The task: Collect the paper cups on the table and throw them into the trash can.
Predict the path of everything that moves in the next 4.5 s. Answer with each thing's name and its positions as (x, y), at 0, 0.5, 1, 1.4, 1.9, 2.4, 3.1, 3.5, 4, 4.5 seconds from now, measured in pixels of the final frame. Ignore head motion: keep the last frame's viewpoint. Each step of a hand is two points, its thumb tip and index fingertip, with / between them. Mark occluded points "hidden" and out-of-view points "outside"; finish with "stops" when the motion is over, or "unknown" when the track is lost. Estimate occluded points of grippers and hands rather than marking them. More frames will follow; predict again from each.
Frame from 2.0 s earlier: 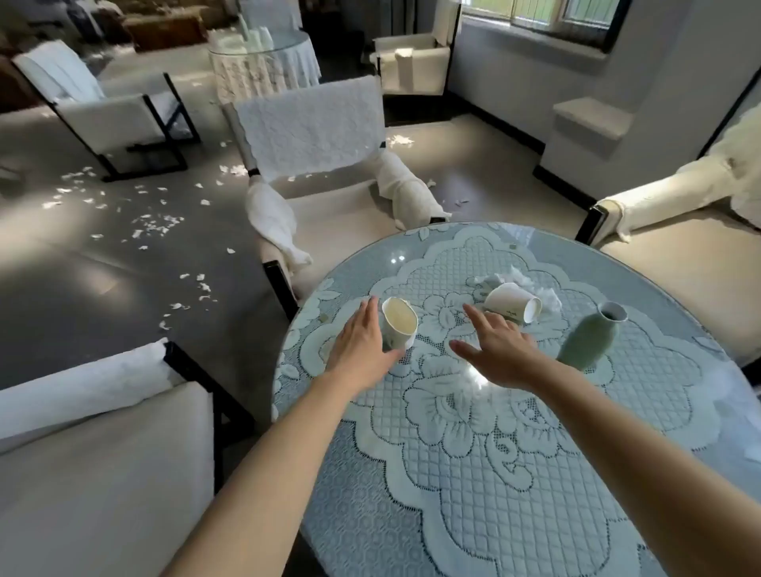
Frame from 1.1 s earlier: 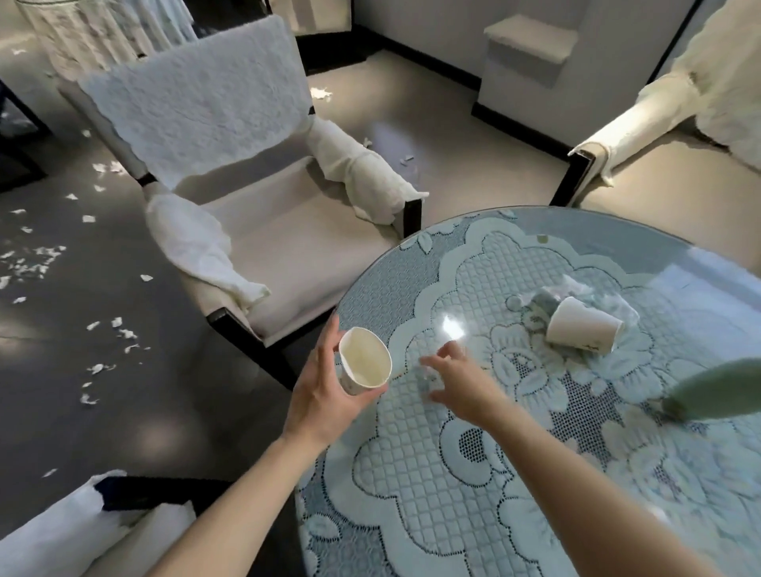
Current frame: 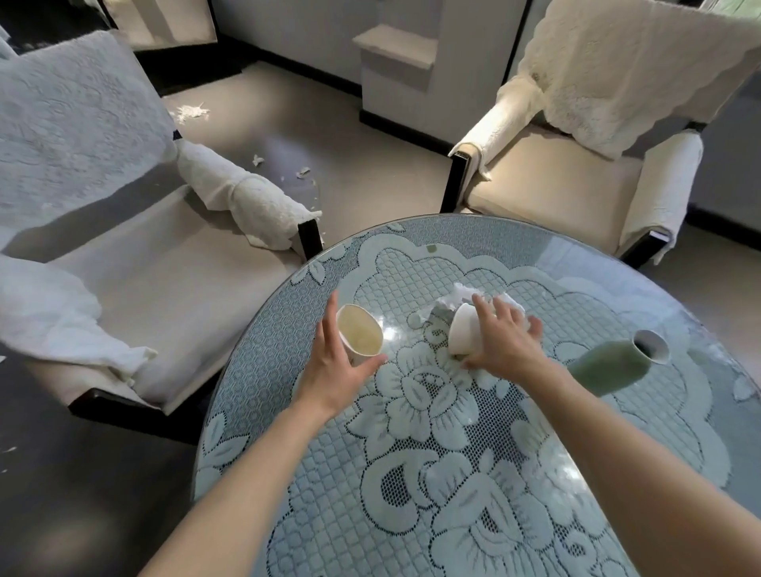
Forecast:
white paper cup: (358, 333) (361, 339) (364, 344) (364, 344) (364, 344) (364, 344) (356, 333) (318, 340) (92, 361) outside
crushed white paper cup: (468, 331) (439, 297) (400, 259) (308, 242) (312, 249) (283, 276) (224, 361) (152, 427) outside outside
crumpled white tissue: (461, 297) (461, 297) (461, 297) (436, 294) (443, 289) (450, 283) hidden hidden hidden hidden
left hand: (388, 355)/(334, 287) (443, 322)/(369, 242) (438, 281)/(376, 224) (346, 255)/(282, 216) (342, 260)/(286, 225) (314, 289)/(260, 254) (256, 386)/(194, 331) (204, 457)/(106, 393) outside outside
right hand: (458, 363)/(475, 292) (446, 329)/(449, 280) (501, 298)/(510, 280) (414, 291)/(442, 266) (534, 291)/(564, 274) (451, 282)/(437, 288) (340, 347)/(347, 296) (301, 369)/(302, 298) (34, 390)/(21, 300) outside

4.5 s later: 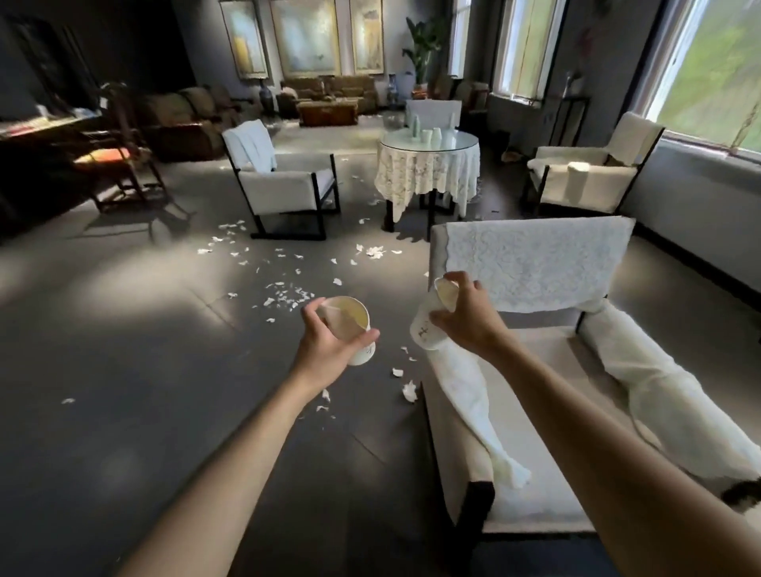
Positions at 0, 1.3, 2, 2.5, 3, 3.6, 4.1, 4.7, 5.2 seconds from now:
white paper cup: (433, 314) (386, 150) (459, 120) (512, 106) (545, 99) (538, 94) (524, 94) (514, 87) (507, 85)
crushed white paper cup: (348, 327) (360, 140) (442, 109) (495, 98) (529, 97) (523, 95) (512, 95) (506, 87) (501, 83)
left hand: (380, 332)/(329, 301) (371, 146)/(355, 137) (450, 117)/(442, 110) (502, 105)/(495, 100) (533, 103)/(525, 98) (527, 99)/(518, 97) (515, 98)/(507, 96) (510, 89)/(502, 89) (504, 85)/(498, 85)
right hand: (433, 316)/(445, 278) (385, 147)/(394, 140) (459, 120)/(466, 117) (513, 107)/(520, 104) (544, 101)/(548, 99) (538, 97)/(541, 94) (523, 97)/(526, 95) (514, 90)/(516, 88) (506, 87)/(507, 86)

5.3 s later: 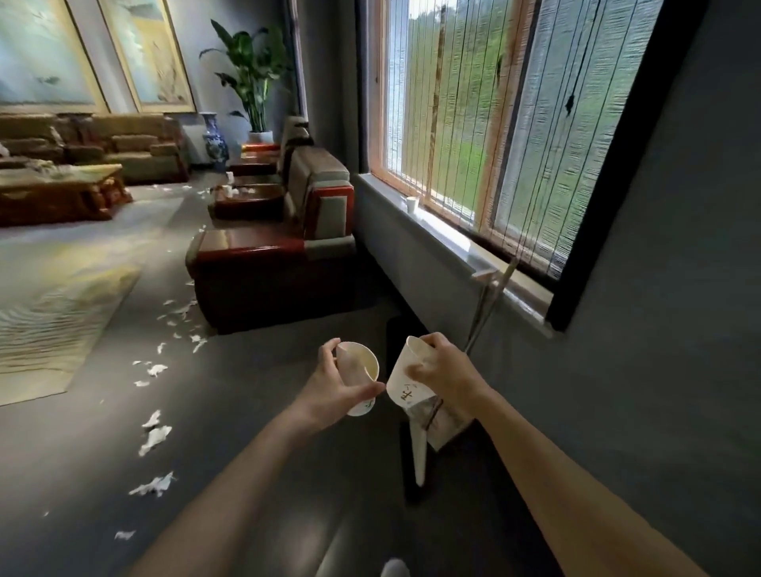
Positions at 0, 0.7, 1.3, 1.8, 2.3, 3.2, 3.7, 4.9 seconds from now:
white paper cup: (410, 374) (408, 234) (419, 271) (408, 319) (407, 257) hidden hidden hidden
crushed white paper cup: (357, 375) (383, 231) (401, 273) (401, 316) (406, 252) hidden hidden hidden
left hand: (388, 385)/(340, 333) (394, 246)/(380, 228) (406, 278)/(399, 270) (407, 318)/(404, 307) (424, 236)/(428, 234) (437, 247)/(464, 247) (309, 378)/(348, 405) unknown
right hand: (408, 366)/(416, 341) (411, 246)/(420, 242) (423, 279)/(433, 279) (411, 320)/(423, 321) (433, 235)/(446, 236) (421, 243)/(439, 253) (220, 408)/(189, 460) unknown

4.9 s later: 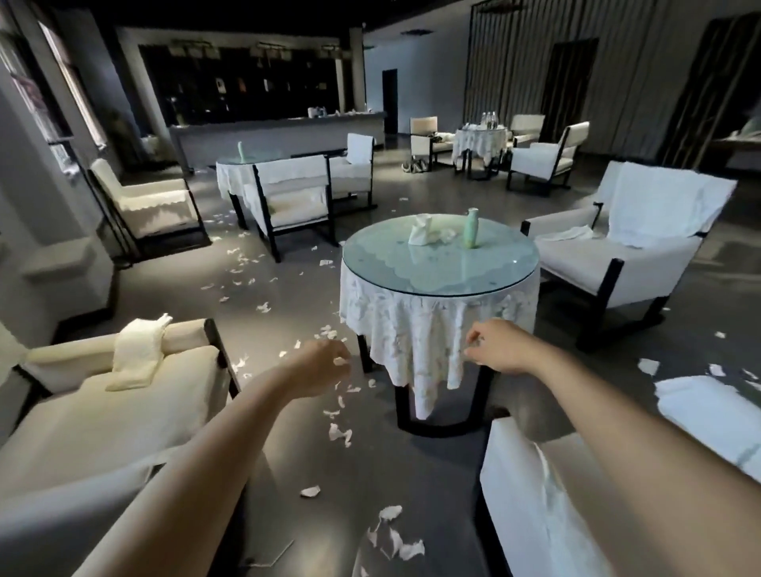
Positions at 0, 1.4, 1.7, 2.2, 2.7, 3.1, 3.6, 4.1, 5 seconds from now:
dented white paper cup: (417, 236) (417, 236) (423, 234) (419, 221) (407, 228) (405, 231) (413, 229) (410, 223) (386, 227)
crumpled white tissue: (445, 236) (445, 236) (445, 236) (446, 235) (447, 235) (443, 239) (429, 221) (409, 220) hidden
left hand: (350, 366)/(350, 357) (418, 223)/(419, 213) (425, 226)/(426, 223) (418, 220)/(413, 210) (412, 227)/(403, 218) (412, 228)/(403, 220) (417, 228)/(409, 219) (414, 223)/(407, 215) (394, 225)/(383, 217)
right hand: (466, 350)/(471, 347) (433, 216)/(435, 215) (436, 219)/(438, 221) (422, 207)/(420, 208) (438, 228)/(448, 224) (437, 230)/(441, 229) (426, 206)/(426, 208) (411, 207)/(409, 207) (419, 213)/(430, 207)

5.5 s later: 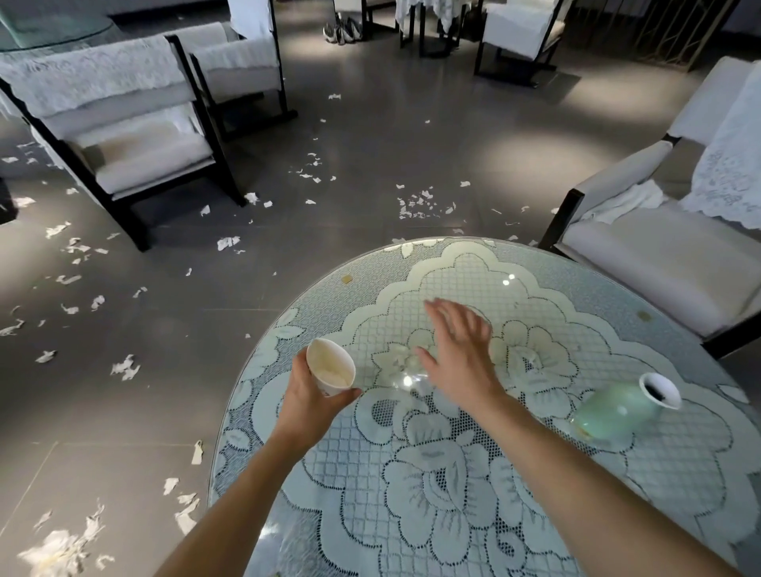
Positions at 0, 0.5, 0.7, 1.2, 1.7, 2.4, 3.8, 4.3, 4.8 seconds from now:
dented white paper cup: (331, 366) (315, 367) (326, 366) (365, 371) (369, 391) outside hidden hidden hidden
white paper cup: (476, 321) (462, 356) (462, 356) (462, 356) (460, 361) outside hidden hidden hidden
left hand: (359, 391)/(317, 346) (342, 391)/(304, 347) (352, 391)/(312, 345) (392, 401)/(352, 346) (402, 422)/(357, 363) outside unknown
right hand: (412, 352)/(427, 301) (399, 355)/(394, 352) (384, 354)/(379, 347) (482, 340)/(479, 323) (450, 372)/(472, 325) outside unknown

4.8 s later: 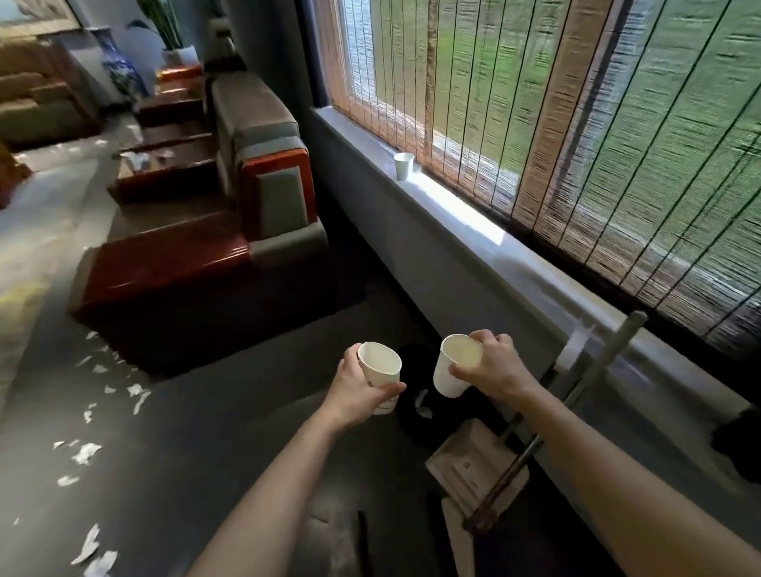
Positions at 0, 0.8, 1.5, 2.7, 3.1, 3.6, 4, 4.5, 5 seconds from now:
dented white paper cup: (380, 372) (415, 367) hidden hidden hidden hidden hidden hidden hidden
white paper cup: (455, 365) (427, 382) hidden hidden hidden hidden hidden hidden hidden
left hand: (404, 385)/(363, 340) (424, 381)/(416, 352) (287, 221)/(284, 208) outside outside outside outside (38, 113)/(51, 107) (105, 141)/(119, 138)
right hand: (448, 366)/(470, 335) (421, 380)/(444, 369) (314, 210)/(323, 204) outside outside outside outside (53, 119)/(69, 118) (120, 140)/(134, 140)

